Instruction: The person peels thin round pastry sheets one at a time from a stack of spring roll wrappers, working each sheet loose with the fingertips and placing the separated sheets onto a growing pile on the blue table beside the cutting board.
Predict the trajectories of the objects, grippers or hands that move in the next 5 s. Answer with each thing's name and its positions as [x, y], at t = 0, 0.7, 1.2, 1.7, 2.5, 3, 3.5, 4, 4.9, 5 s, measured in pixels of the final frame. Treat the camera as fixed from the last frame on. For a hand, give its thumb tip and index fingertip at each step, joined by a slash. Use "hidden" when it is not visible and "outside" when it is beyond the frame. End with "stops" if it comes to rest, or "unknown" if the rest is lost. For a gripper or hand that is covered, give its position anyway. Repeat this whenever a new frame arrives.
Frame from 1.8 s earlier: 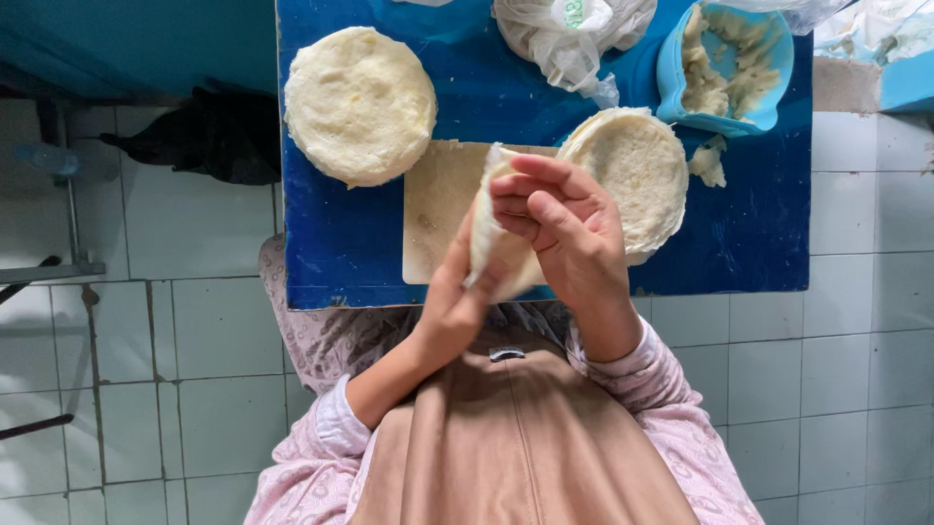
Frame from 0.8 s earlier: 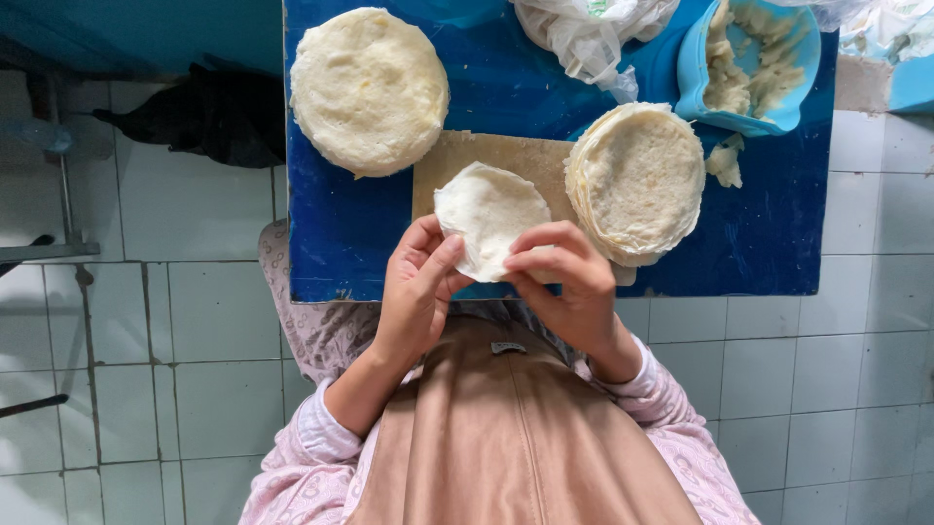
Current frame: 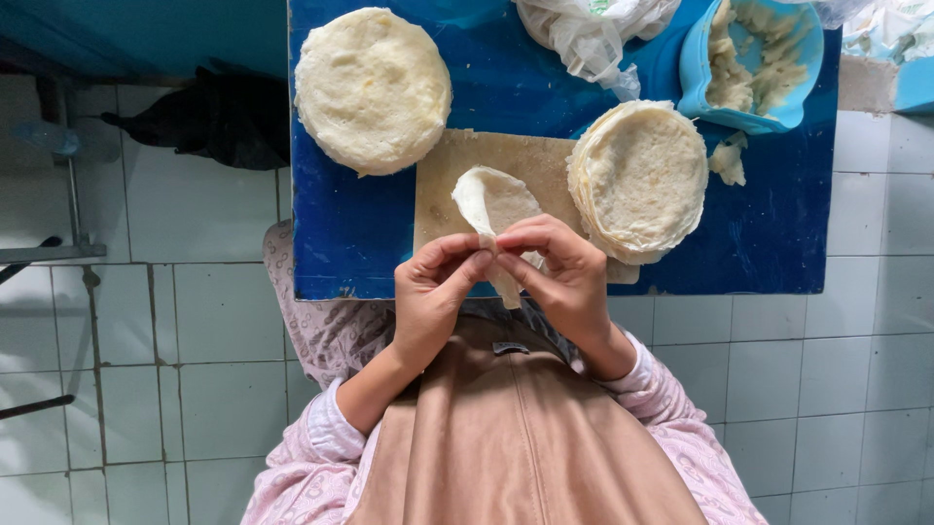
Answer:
thin round pastry sheet: [496, 223] [498, 222] [499, 223] [501, 231] [501, 238] [503, 249] [497, 251] [500, 227] [638, 197] [599, 194]
thin round pastry sheet: hidden hidden hidden hidden hidden hidden [477, 237] [468, 212] [462, 175] [468, 207]
left hand: [482, 259]/[483, 242] [487, 259]/[485, 238] [480, 257]/[477, 232] [466, 262]/[475, 240] [495, 266]/[479, 234] [496, 259]/[492, 248] [492, 236]/[477, 216] [482, 253]/[484, 238] [495, 217]/[485, 193] [533, 214]/[506, 152]
right hand: [500, 261]/[500, 239] [513, 252]/[514, 240] [521, 245]/[518, 243] [528, 248]/[518, 233] [519, 250]/[528, 240] [512, 233]/[507, 233] [534, 223]/[527, 216] [497, 244]/[489, 207] [673, 155]/[661, 156] [626, 180]/[616, 177]

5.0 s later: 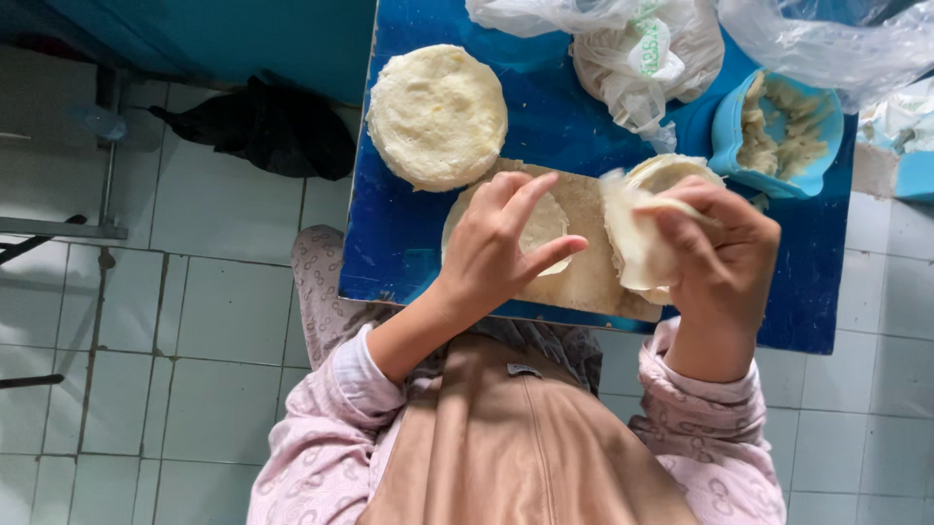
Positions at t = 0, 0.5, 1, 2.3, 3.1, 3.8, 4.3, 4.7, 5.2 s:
thin round pastry sheet: [642, 230] [462, 151] [437, 116] [427, 114] [420, 110] [420, 110] [420, 110] hidden hidden
thin round pastry sheet: [511, 230] [511, 230] [511, 230] [484, 234] [482, 253] [465, 272] [453, 191] [453, 118] [446, 115]
left hand: [574, 243]/[555, 184] [429, 147]/[439, 142] [404, 94]/[396, 98] [428, 127]/[406, 75] [466, 218]/[476, 237] [450, 243]/[460, 229] [412, 154]/[413, 137] [403, 73]/[402, 70] [397, 69]/[390, 67]
right hand: [666, 221]/[657, 218] [484, 100]/[489, 105] [476, 58]/[486, 55] [492, 252]/[498, 233] [492, 276]/[488, 261] [506, 269]/[494, 247] [518, 147]/[515, 116] [480, 58]/[479, 48] [466, 46]/[468, 42]

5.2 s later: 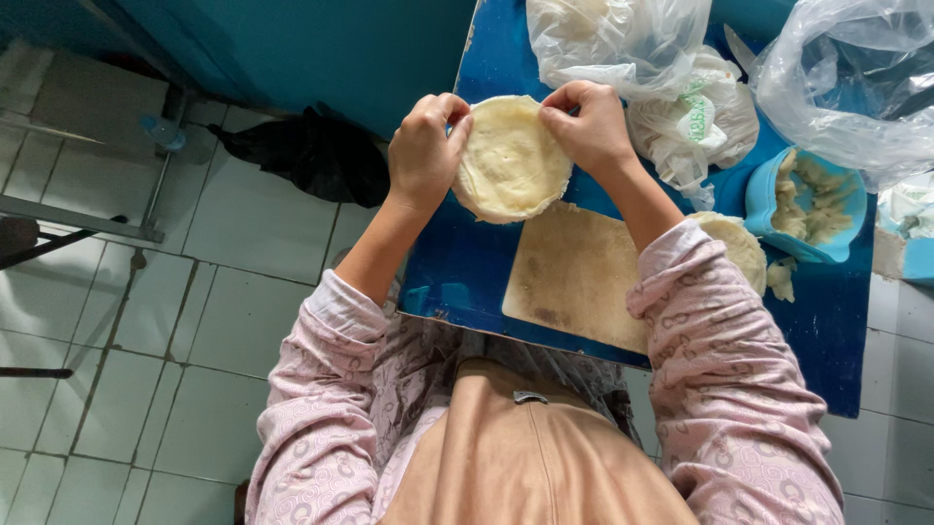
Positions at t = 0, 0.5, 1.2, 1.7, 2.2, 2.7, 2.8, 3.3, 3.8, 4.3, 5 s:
thick stack of spring roll wrappers: [722, 252] [722, 252] [722, 252] [722, 252] [722, 252] [720, 283] [723, 286] [724, 292] [722, 295] [726, 294] [734, 293]
left hand: [470, 115]/[464, 112] [521, 177]/[503, 121] [505, 270]/[486, 226] [496, 270]/[478, 238] [568, 295]/[564, 266] [683, 292]/[685, 253] [678, 289]/[674, 249] [677, 301]/[679, 262] [681, 306]/[683, 268] [686, 296]/[677, 269] [716, 290]/[705, 242]
right hand: [534, 102]/[536, 99] [564, 116]/[571, 99] [672, 328]/[692, 321] [667, 306]/[683, 303] [662, 303]/[683, 300] [708, 326]/[716, 331] [709, 333]/[717, 333] [710, 304]/[717, 310] [736, 305]/[742, 310] [693, 319]/[713, 312] [803, 303]/[795, 300]

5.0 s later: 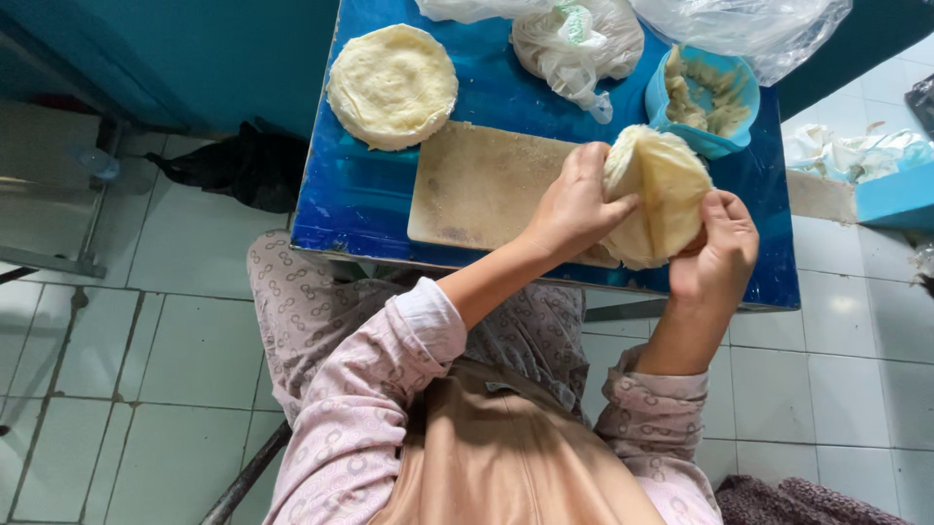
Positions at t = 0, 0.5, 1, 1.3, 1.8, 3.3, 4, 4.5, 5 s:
thick stack of spring roll wrappers: [649, 197] [680, 196] stops
thin bunch of pastry sheets: [677, 197] [818, 220] [836, 230] [488, 184] [497, 188] [498, 198] [493, 227] [520, 228] [550, 235]
thin round pastry sheet: hidden hidden hidden hidden hidden [465, 203] [457, 222] [452, 214] [434, 209]
left hand: [630, 195]/[611, 150] [650, 187]/[649, 142] [592, 190]/[596, 146] [424, 174]/[477, 160] [489, 233]/[456, 191] [453, 227]/[452, 222] [456, 221]/[458, 208] [410, 197]/[420, 190] [365, 173]/[377, 174]
right hand: [719, 197]/[711, 196] [896, 255]/[879, 213] [836, 226]/[831, 211] [473, 239]/[473, 224] [529, 203]/[526, 203] [523, 210]/[520, 208] [499, 233]/[501, 218] [557, 217]/[545, 194] [613, 230]/[603, 206]

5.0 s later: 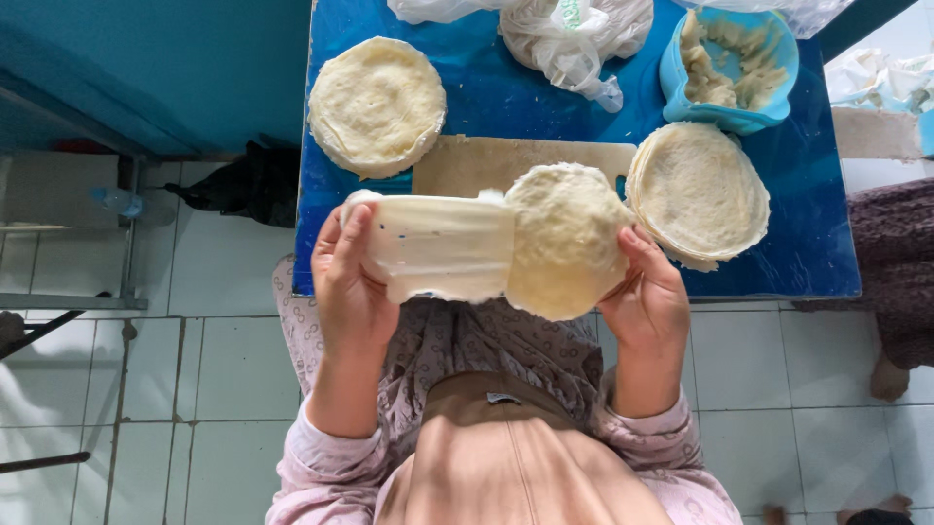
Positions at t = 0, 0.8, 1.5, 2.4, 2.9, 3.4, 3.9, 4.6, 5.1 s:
thin bunch of pastry sheets: [566, 241] [548, 193] [548, 193] [548, 193] [548, 193] [548, 193] [559, 179] [564, 200] [566, 212]
thin round pastry sheet: [430, 248] [402, 241] [338, 4] [366, 96] [365, 99] [379, 104] stops
left hand: [356, 214]/[369, 211] [434, 205]/[429, 195] [330, 50]/[322, 39] [352, 155]/[362, 144] [354, 169]/[350, 161] [416, 136]/[377, 75] [457, 233]/[457, 197] [514, 225]/[528, 219] [523, 255]/[531, 244]
right hand: [635, 231]/[621, 203] [460, 243]/[450, 148] [399, 37]/[399, 28] [428, 134]/[428, 130] [426, 152]/[426, 149] [462, 168]/[460, 158] [548, 238]/[555, 231] [548, 249]/[555, 236] [543, 264]/[559, 240]

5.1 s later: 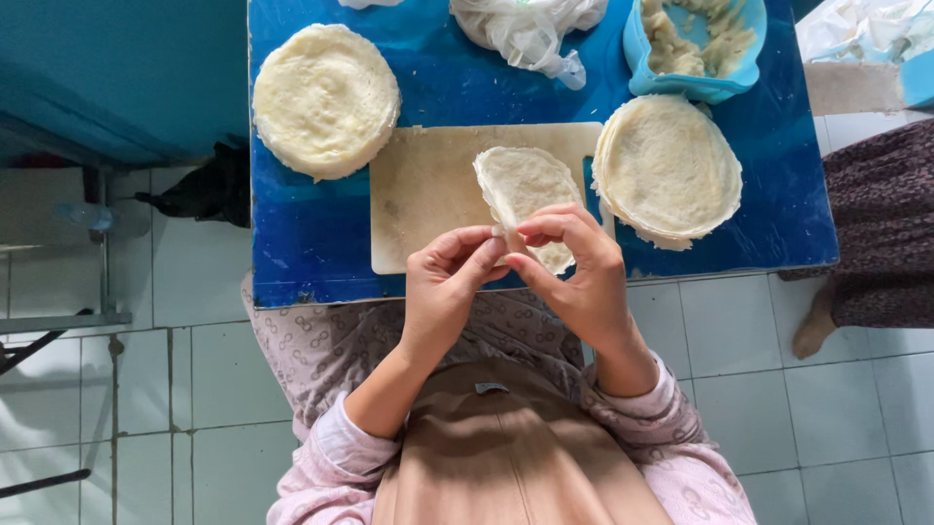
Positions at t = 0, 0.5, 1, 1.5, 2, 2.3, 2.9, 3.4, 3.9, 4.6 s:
thin bunch of pastry sheets: [528, 201] [532, 210] [520, 222] [523, 231] [509, 250] [508, 263] [502, 247] [522, 220] [507, 180] [513, 173]
thin round pastry sheet: hidden [501, 233] [496, 233] [508, 247] [487, 251] [489, 269] [440, 254] [398, 227] [344, 193] outside
left hand: [493, 246]/[501, 234] [480, 243]/[486, 234] [494, 240]/[499, 199] [487, 264]/[495, 217] [488, 257]/[490, 216] [493, 267]/[498, 237] [408, 234]/[433, 220] [320, 227]/[340, 203] [304, 169]/[327, 156] [240, 32]/[237, 13]
right hand: [512, 256]/[525, 230] [554, 229]/[551, 224] [532, 251]/[529, 245] [528, 254]/[536, 249] [521, 265]/[531, 245] [510, 271]/[514, 248] [544, 241]/[543, 228] [596, 212]/[587, 188] [482, 218]/[483, 186] outside

